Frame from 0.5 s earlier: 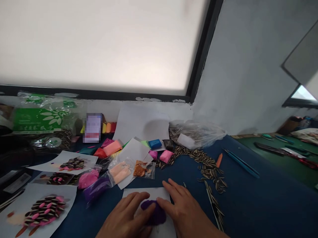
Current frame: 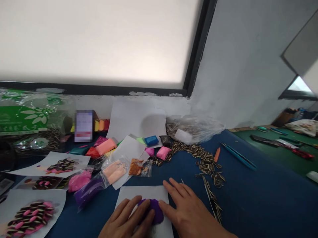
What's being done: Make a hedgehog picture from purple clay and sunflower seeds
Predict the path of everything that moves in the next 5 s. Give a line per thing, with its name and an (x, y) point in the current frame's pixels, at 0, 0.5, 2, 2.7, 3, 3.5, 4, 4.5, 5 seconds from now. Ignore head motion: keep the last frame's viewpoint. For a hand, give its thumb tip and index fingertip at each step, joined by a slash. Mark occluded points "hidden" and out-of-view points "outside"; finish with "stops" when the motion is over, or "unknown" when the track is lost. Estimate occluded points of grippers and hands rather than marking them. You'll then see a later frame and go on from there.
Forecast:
right hand: (164, 224)/(157, 203) (164, 224)/(157, 203) (161, 227)/(153, 201) (162, 215)/(155, 197) (165, 201)/(162, 205) (157, 210)/(159, 184) (153, 212)/(157, 169) (155, 195)/(153, 172) (172, 192)/(158, 181)

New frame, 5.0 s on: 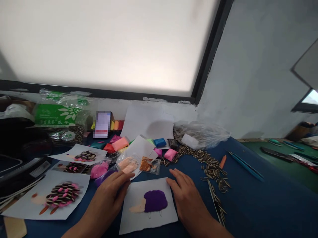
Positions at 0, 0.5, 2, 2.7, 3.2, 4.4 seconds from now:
small bag of orange-brown clay: (149, 165) (149, 165) (137, 185) (139, 193) (141, 193) (139, 196)
left hand: (127, 180)/(134, 177) (134, 188)/(144, 185) (143, 182)/(143, 179) (152, 191)/(149, 191) (152, 193)/(148, 192) (156, 195)/(150, 198)
right hand: (178, 191)/(165, 180) (167, 175)/(157, 172) (147, 185)/(152, 192) (158, 183)/(159, 202) (153, 190)/(154, 195) (151, 202)/(152, 203)

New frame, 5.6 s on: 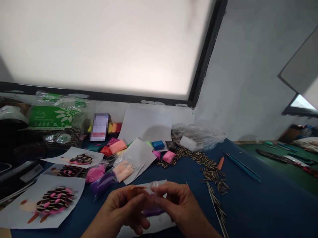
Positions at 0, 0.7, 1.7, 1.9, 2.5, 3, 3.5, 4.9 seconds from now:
small bag of orange-brown clay: (142, 194) (141, 198) (141, 199) (141, 198) (141, 200) (143, 200) (145, 200) (143, 204)
left hand: (151, 192)/(151, 197) (153, 197)/(146, 217) (151, 191)/(146, 206) (153, 193)/(144, 209) (153, 194)/(149, 216) (155, 201)/(147, 205) (156, 201)/(147, 199) (149, 189)/(144, 206)
right hand: (152, 195)/(149, 199) (149, 212)/(143, 211) (153, 208)/(152, 210) (151, 211)/(148, 210) (152, 211)/(148, 211) (155, 206)/(153, 211) (153, 209)/(151, 213) (159, 206)/(147, 209)

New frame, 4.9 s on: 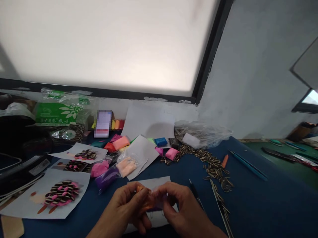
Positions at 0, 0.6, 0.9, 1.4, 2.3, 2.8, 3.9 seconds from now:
small bag of orange-brown clay: (147, 200) (145, 200) (145, 197) (146, 201) (143, 186) (144, 169) (144, 167)
left hand: (152, 186)/(148, 202) (151, 184)/(147, 198) (153, 189)/(147, 201) (149, 186)/(145, 202) (149, 182)/(146, 184) (147, 170)/(146, 159) (160, 201)/(154, 218)
right hand: (162, 202)/(151, 206) (158, 203)/(151, 207) (158, 201)/(149, 210) (154, 210)/(151, 218) (161, 184)/(158, 182) (168, 187)/(165, 187) (155, 212)/(153, 214)

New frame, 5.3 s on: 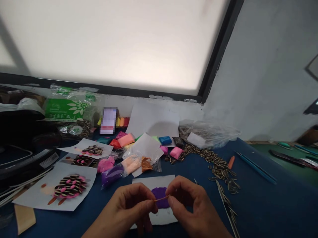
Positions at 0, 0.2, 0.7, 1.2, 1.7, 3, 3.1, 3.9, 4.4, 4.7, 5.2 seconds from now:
small piece of orange-brown clay: (161, 199) (160, 203) (159, 205) (163, 200) (166, 195) (164, 202) (160, 203) hidden hidden (159, 208) hidden
left hand: (163, 198)/(157, 208) (164, 202)/(161, 201) (163, 200)/(156, 215) (165, 201)/(159, 223) (157, 192)/(160, 193) (159, 193)/(157, 211) (159, 190)/(158, 212) (158, 191)/(150, 205) (164, 195)/(156, 224) (163, 199)/(157, 219) (147, 204)/(148, 185)
right hand: (165, 199)/(166, 202) (162, 204)/(160, 207) (159, 204)/(155, 207) (164, 211)/(158, 218) (164, 196)/(167, 200) (166, 197)/(163, 204) (162, 199)/(157, 206) unknown

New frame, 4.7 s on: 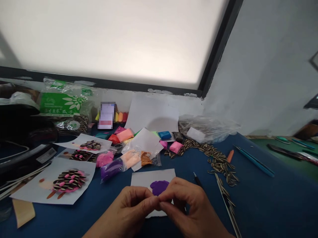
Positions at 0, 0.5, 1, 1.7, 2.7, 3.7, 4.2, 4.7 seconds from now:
small piece of orange-brown clay: (159, 200) hidden hidden hidden (156, 204) (157, 206) stops
left hand: (162, 192)/(157, 211) (147, 197)/(148, 178) (138, 211)/(147, 180) stops
right hand: (160, 201)/(155, 209) (165, 197)/(161, 207) (162, 198)/(160, 210) (166, 203)/(159, 211) (173, 209)/(158, 204) (168, 208)/(159, 203) (179, 212)/(160, 205) (177, 212)/(161, 203)

